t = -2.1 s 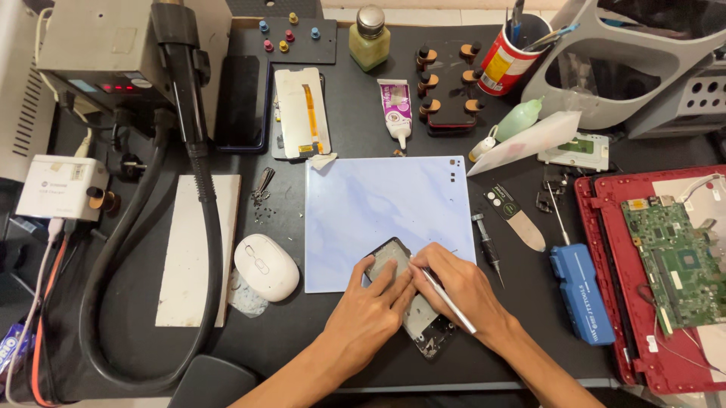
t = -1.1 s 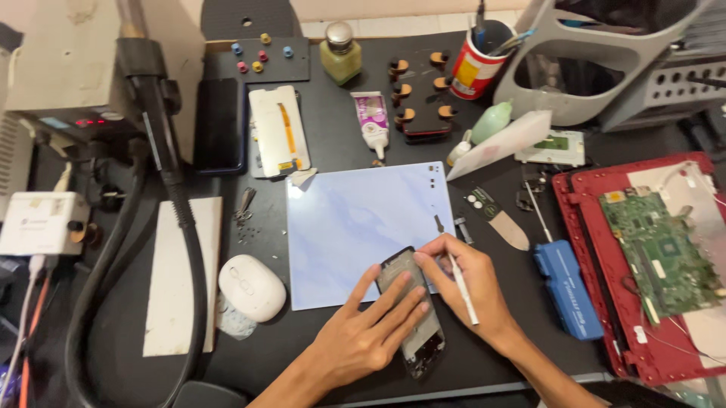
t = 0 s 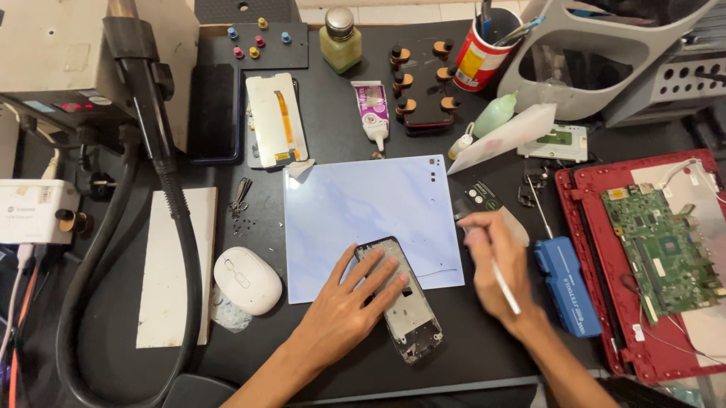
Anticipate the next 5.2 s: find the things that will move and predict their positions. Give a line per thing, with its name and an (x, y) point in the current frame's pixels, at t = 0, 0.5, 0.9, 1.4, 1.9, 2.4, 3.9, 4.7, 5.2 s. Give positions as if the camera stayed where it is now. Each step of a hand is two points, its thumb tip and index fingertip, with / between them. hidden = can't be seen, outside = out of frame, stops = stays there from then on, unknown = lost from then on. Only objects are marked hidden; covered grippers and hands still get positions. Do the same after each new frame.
silver craft knife: (497, 274) (442, 288) stops
right hand: (468, 233)/(465, 229) (417, 271)/(424, 260) (415, 272)/(425, 265) (413, 270)/(423, 265) (412, 271)/(422, 268) (416, 270)/(423, 262) (411, 277)/(420, 269) (413, 276)/(423, 272) (413, 273)/(417, 263)

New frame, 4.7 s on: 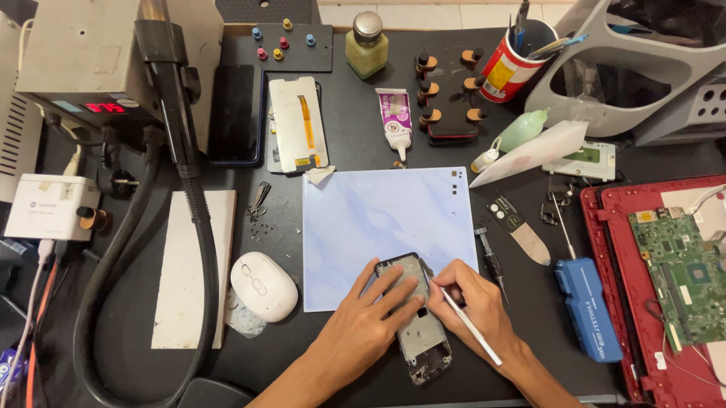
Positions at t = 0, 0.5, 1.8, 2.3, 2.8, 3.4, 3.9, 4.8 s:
silver craft knife: (459, 313) (457, 308) (455, 318) (455, 317) (459, 309) (461, 313) (460, 314) (464, 297)

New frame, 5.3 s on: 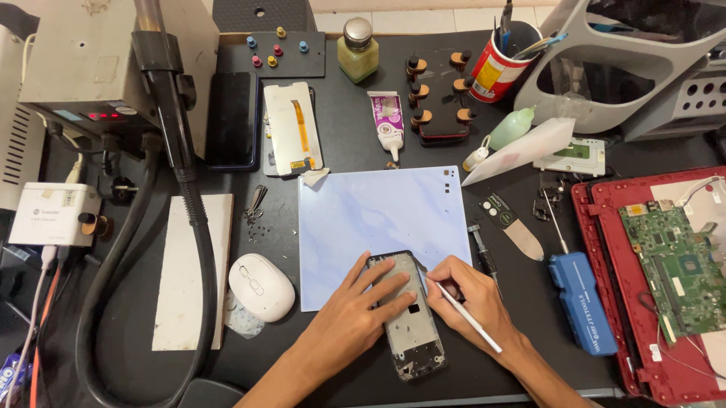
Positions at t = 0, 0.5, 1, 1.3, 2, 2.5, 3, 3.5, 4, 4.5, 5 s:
black phone frame with grey metal plate: (406, 314) (409, 315) (399, 310) (401, 315) (400, 313) (390, 306) (378, 302) (395, 312) (401, 293) (391, 281) (397, 291)
silver craft knife: (457, 306) (456, 305) (459, 296) (466, 296) (459, 302) (458, 296) (471, 290) (468, 283) (472, 287) (458, 301) (493, 283)
left hand: (381, 320)/(412, 295) (385, 318)/(412, 296) (370, 317)/(411, 292) (373, 316)/(410, 294) (377, 316)/(410, 294) (359, 305)/(404, 291) (370, 303)/(401, 285) (375, 309)/(421, 292) (412, 304)/(394, 236) (408, 310)/(411, 233) (423, 312)/(398, 237)
right hand: (428, 286)/(433, 280) (426, 285)/(431, 279) (429, 279)/(431, 274) (435, 279)/(441, 270) (430, 285)/(432, 276) (431, 282)/(430, 271) (440, 272)/(435, 263) (436, 265)/(436, 257) (448, 259)/(451, 257) (441, 276)/(447, 274) (477, 253)/(480, 252)

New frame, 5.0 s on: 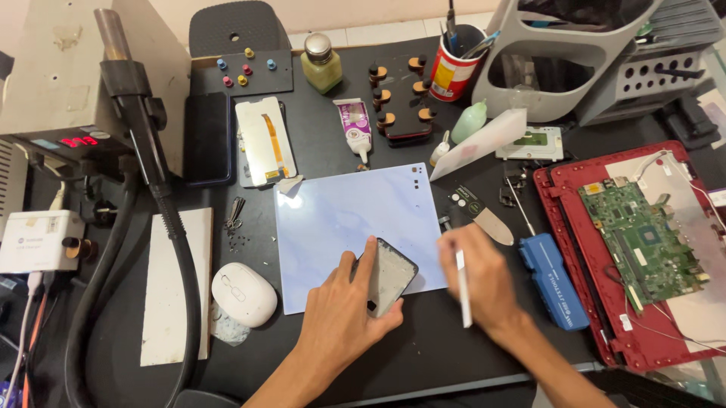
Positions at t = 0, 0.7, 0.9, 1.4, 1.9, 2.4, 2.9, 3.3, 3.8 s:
black phone frame with grey metal plate: (370, 290) (349, 281) (348, 282) (350, 283) (346, 280) (344, 277) (345, 278) (346, 280) (354, 291)
silver craft knife: (462, 273) (434, 293) (433, 302) (428, 304) (425, 299) (426, 299) (425, 296) stops
left hand: (397, 308)/(367, 238) (379, 293)/(340, 236) (379, 292)/(337, 238) (383, 292)/(337, 240) (375, 294)/(340, 234) (371, 294)/(340, 231) (371, 296)/(341, 233) (369, 300)/(344, 235) (378, 317)/(362, 248)
right hand: (444, 246)/(447, 244) (418, 278)/(418, 268) (408, 288)/(413, 276) (404, 288)/(411, 282) (405, 288)/(409, 279) (403, 287)/(408, 279) (402, 285)/(407, 276) stops

